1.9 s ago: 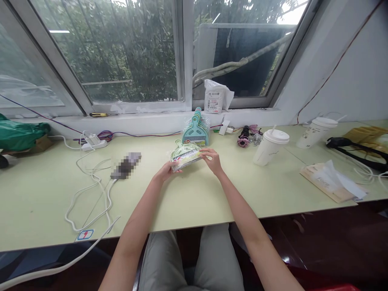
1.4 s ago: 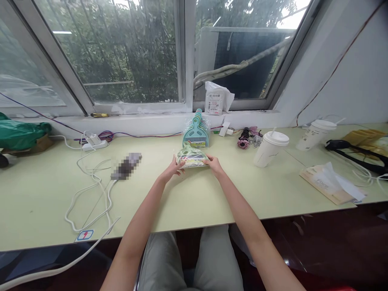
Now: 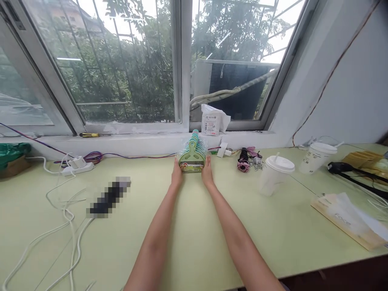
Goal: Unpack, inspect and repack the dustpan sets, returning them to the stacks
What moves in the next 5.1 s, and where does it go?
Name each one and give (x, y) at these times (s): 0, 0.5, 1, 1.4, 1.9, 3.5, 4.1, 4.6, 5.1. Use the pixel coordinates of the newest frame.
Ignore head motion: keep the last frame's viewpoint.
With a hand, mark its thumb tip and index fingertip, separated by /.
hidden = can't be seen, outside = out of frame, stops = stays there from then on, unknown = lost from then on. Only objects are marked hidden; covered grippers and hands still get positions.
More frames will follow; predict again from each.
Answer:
green dustpan: (192, 159) (192, 159) (192, 159) (191, 160) (192, 161) (171, 183) (175, 180) (182, 184) (189, 181)
green brush with grey bristles: (192, 160) (192, 160) (192, 160) (191, 160) (192, 162) (171, 183) (177, 180) (183, 184) (190, 180)
colorful label card: (192, 168) (192, 167) (191, 167) (192, 168) (192, 169) (173, 196) (180, 190) (187, 197) (194, 192)
clear plastic bag: (192, 162) (192, 161) (191, 162) (191, 162) (192, 163) (172, 188) (177, 184) (181, 189) (102, 175)
left hand: (183, 166)/(178, 157) (183, 162)/(177, 156) (178, 161)/(175, 159) (178, 161)/(178, 165) (167, 170)/(169, 170) (154, 179)/(160, 181) (167, 184)/(166, 179) (166, 181)/(171, 180) (86, 184)/(81, 179)
right hand: (201, 165)/(206, 156) (202, 162)/(209, 154) (206, 160)/(211, 155) (206, 159)/(206, 162) (215, 166)/(214, 167) (190, 181)/(189, 182) (185, 190)/(184, 199) (192, 187)/(197, 185) (198, 184)/(201, 182)

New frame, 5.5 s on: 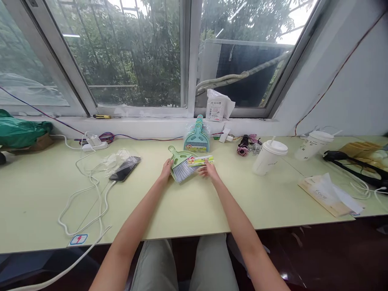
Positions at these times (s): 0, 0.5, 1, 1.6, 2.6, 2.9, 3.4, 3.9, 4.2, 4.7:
green dustpan: (181, 164) (185, 170) (181, 169) (172, 174) (198, 176) (199, 170) (173, 161) (171, 162) (181, 161) (179, 160)
green brush with grey bristles: (182, 167) (186, 171) (200, 173) (216, 176) (201, 176) (191, 174) (175, 163) (174, 162) (182, 161) (181, 160)
colorful label card: (201, 161) (245, 164) (245, 164) (245, 164) (245, 164) (245, 164) (225, 158) (204, 162) (189, 161) (186, 163)
left hand: (175, 159)/(176, 160) (176, 162)/(180, 163) (170, 161)/(174, 162) (162, 167)/(159, 171) (183, 173)/(187, 174) (188, 168)/(187, 162) (170, 161)/(169, 160) (168, 161)/(166, 160) (178, 163)/(178, 162) (179, 167)/(175, 160)

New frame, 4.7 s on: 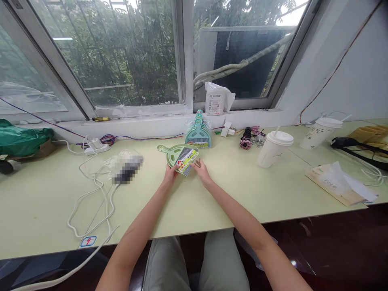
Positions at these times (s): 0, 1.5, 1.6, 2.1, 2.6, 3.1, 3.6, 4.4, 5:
green dustpan: (181, 158) (187, 161) (186, 163) (190, 165) (185, 159) (188, 154) (189, 153) (178, 158) (184, 164)
green brush with grey bristles: (182, 158) (188, 161) (188, 163) (190, 164) (186, 158) (188, 154) (190, 153) (179, 157) (185, 164)
colorful label card: (187, 161) (194, 162) (193, 163) (196, 165) (189, 162) (193, 159) (194, 157) (181, 165) (186, 172)
clear plastic bag: (119, 161) (149, 165) (152, 164) (153, 163) (165, 153) (173, 150) (185, 149) (179, 160) (185, 166)
left hand: (180, 165)/(176, 159) (161, 164)/(161, 163) (164, 167)/(161, 162) (161, 163)/(164, 164) (169, 158)/(157, 151) (180, 161)/(182, 158) (189, 164)/(190, 159) (172, 165)/(174, 162) (176, 167)/(181, 167)
right hand: (191, 163)/(193, 157) (196, 164)/(196, 160) (195, 165)/(196, 162) (196, 166)/(197, 163) (191, 164)/(192, 162) (194, 161)/(195, 159) (195, 159)/(197, 158) (199, 163)/(193, 157) (196, 166)/(197, 157)

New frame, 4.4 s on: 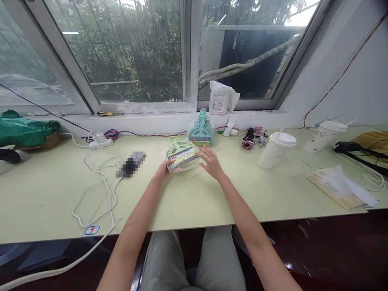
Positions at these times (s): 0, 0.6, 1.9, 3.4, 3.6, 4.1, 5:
green dustpan: (181, 154) (187, 160) (161, 126) (165, 126) stops
green brush with grey bristles: (182, 154) (187, 160) (161, 126) (166, 127) stops
colorful label card: (184, 162) (188, 169) (162, 131) (166, 132) stops
clear plastic bag: (182, 156) (187, 163) (161, 127) (165, 127) stops
blue dustpan: (201, 134) (201, 134) (201, 134) (188, 151) (184, 158) (185, 152) (190, 159)
blue brush: (201, 137) (201, 137) (201, 137) (187, 152) (184, 159) (186, 152) (191, 160)
colorful label card: (202, 144) (202, 144) (202, 144) (189, 161) (185, 168) (189, 159) (197, 162)
clear plastic bag: (201, 135) (201, 135) (201, 135) (188, 153) (184, 160) (186, 154) (185, 156)
left hand: (175, 161)/(177, 159) (178, 164)/(183, 164) (157, 136)/(149, 131) (171, 151)/(179, 152) (177, 157)/(179, 157) (180, 157)/(177, 151) (171, 153)/(170, 151)
right hand: (201, 161)/(195, 154) (198, 163)/(199, 155) (171, 131)/(175, 124) (203, 155)/(203, 155) (200, 159)/(199, 158) (194, 160)/(193, 162) (199, 160)/(200, 156)

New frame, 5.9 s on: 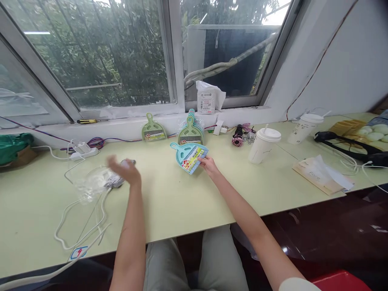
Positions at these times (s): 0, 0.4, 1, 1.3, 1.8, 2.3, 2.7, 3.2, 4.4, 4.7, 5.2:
blue dustpan: (189, 155) (185, 160) (171, 159) (183, 166) (177, 170) (173, 174) (199, 177) (199, 171) (168, 159) (168, 159) (179, 160)
blue brush: (190, 155) (186, 159) (172, 161) (183, 168) (207, 166) (211, 174) (202, 174) (201, 172) (171, 160) (171, 160) (180, 159)
colorful label card: (194, 159) (189, 162) (219, 151) (221, 152) (221, 152) (221, 152) (221, 152) (221, 152) (198, 159) (198, 161) (184, 160)
clear plastic bag: (134, 171) (97, 184) stops
right hand: (197, 158)/(198, 156) (192, 160)/(192, 162) (219, 152)/(215, 155) (194, 158)/(194, 160) (204, 152)/(204, 158) (205, 166)/(208, 166) (194, 169)/(195, 168) (192, 171)/(192, 169) (196, 164)/(195, 164) (198, 163)/(196, 160) (182, 169)/(182, 160)

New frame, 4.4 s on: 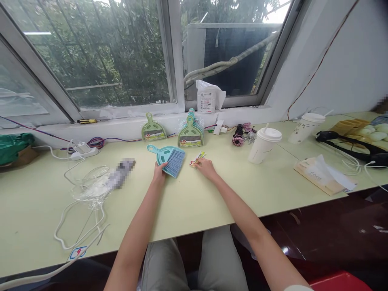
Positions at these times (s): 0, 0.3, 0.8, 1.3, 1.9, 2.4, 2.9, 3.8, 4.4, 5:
blue dustpan: (168, 159) (168, 159) (179, 160) (182, 158) (188, 157) (188, 159) (186, 164) (185, 155) (185, 153) (187, 151)
blue brush: (171, 160) (171, 160) (180, 159) (184, 158) (190, 157) (190, 159) (187, 164) (186, 155) (187, 152) (188, 151)
colorful label card: (198, 159) (198, 161) (184, 159) (189, 159) (194, 157) (194, 158) (191, 163) (189, 158) stops
clear plastic bag: (96, 184) (96, 184) (96, 184) (96, 184) (132, 168) (153, 164) (152, 162) (168, 145) (177, 147) (183, 146)
left hand: (168, 162)/(163, 158) (167, 162)/(163, 157) (181, 165)/(175, 159) (178, 161)/(178, 156) (151, 167)/(156, 163) (164, 169)/(168, 168) (157, 166)/(159, 168) (170, 155)/(170, 154) (184, 162)/(177, 156) (183, 161)/(177, 154)
right hand: (196, 164)/(195, 163) (198, 162)/(196, 160) (182, 168)/(181, 160) (190, 161)/(193, 157) (196, 159)/(198, 155) (196, 160)/(199, 155) (193, 163)/(196, 159) (191, 160)/(193, 157) (193, 158)/(195, 155) (195, 156)/(195, 154)

